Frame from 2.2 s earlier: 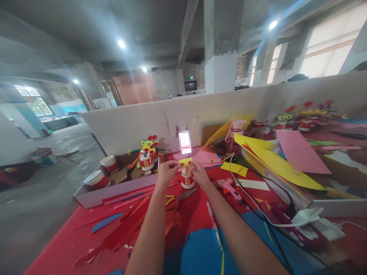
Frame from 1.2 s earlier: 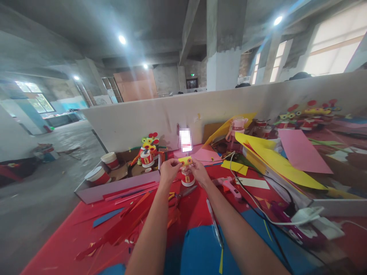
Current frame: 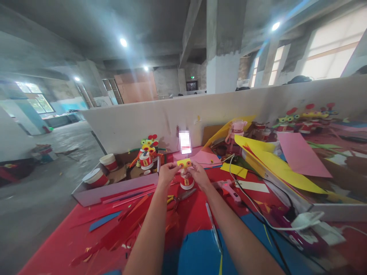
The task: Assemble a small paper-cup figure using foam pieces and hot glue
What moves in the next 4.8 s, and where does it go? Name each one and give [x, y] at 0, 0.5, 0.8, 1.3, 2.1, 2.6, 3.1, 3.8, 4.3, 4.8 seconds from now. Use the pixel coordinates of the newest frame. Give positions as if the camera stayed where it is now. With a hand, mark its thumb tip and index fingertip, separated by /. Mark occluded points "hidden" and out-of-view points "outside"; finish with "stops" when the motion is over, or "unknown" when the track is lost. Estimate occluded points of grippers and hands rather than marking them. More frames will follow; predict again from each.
pink hot glue gun: [228, 189] [228, 189] [228, 189] [228, 189] [228, 189] [228, 189] [228, 189] [225, 186] [213, 180] [218, 179]
left hand: [183, 165]/[179, 169] [185, 168]/[182, 168] [186, 165]/[183, 166] [183, 164]/[182, 165] [183, 165]/[182, 166] [180, 163]/[178, 165] [183, 177]/[182, 187] [192, 190]/[191, 198] [194, 191]/[196, 192] unknown
right hand: [186, 169]/[185, 164] [187, 166]/[186, 163] [186, 166]/[186, 164] [188, 164]/[186, 164] [193, 161]/[190, 164] [198, 164]/[196, 165] [188, 195]/[191, 205] [231, 195]/[228, 185] [216, 187]/[215, 179] [220, 183]/[221, 178]

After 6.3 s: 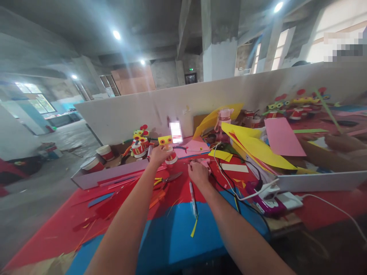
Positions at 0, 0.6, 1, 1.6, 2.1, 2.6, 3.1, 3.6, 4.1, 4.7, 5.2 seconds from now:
paper-cup figure with yellow foam head: [169, 150] [172, 157] [172, 158] [171, 159] [171, 159] [172, 157] [172, 160] [167, 161] [167, 162] [170, 163] [171, 163]
left hand: [174, 152]/[167, 150] [177, 159]/[170, 156] unknown
right hand: [190, 165]/[191, 168] [189, 169]/[190, 171] [189, 169]/[191, 171] [186, 168]/[188, 171] [186, 158]/[185, 159] [174, 156]/[175, 154] [173, 156]/[174, 155] [170, 158]/[171, 157] [170, 158]/[170, 156] [172, 158]/[172, 156] [171, 157]/[169, 154]

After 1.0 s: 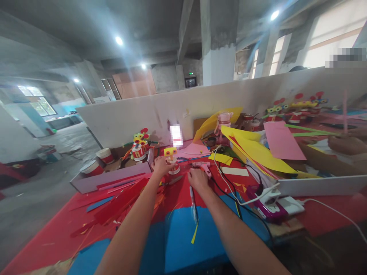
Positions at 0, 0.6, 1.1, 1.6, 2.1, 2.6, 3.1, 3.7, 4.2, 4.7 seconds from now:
right hand: [190, 173]/[191, 175] [187, 172]/[188, 175] [187, 162]/[186, 163] [174, 159]/[176, 157] [173, 160]/[174, 158] [171, 162]/[171, 161] [170, 161]/[170, 160] [172, 161]/[173, 159] [172, 160]/[170, 157] [171, 160]/[170, 159]

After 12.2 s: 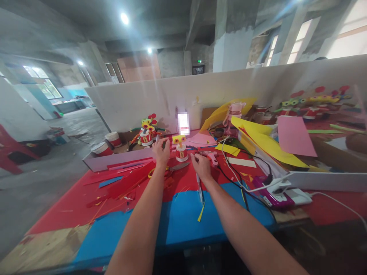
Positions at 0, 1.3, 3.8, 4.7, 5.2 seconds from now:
small red paper cup: hidden hidden [132, 141] [185, 158] [185, 163]
left hand: [168, 141]/[169, 139] [191, 182]/[199, 184] [134, 140]/[130, 141] [186, 161]/[185, 161] [189, 163]/[189, 158]
right hand: [192, 154]/[194, 163] [202, 149]/[202, 159] [189, 156]/[194, 166] [194, 151]/[190, 153] unknown

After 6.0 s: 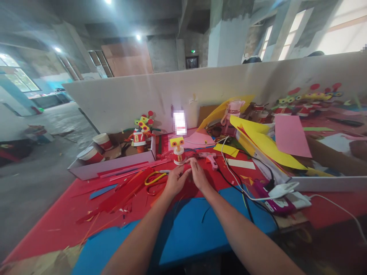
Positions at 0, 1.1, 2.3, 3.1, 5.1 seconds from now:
round cardboard disc: hidden [197, 165] [195, 167] [195, 165] [189, 166]
small red paper cup: [186, 170] [175, 162] hidden hidden hidden
left hand: [190, 170]/[187, 178] [171, 159]/[177, 163] [166, 164]/[165, 167] [174, 158]/[172, 160] [188, 166]/[187, 167]
right hand: [193, 160]/[187, 164] [205, 152]/[193, 157] [198, 155]/[192, 160] [200, 154]/[191, 156] unknown

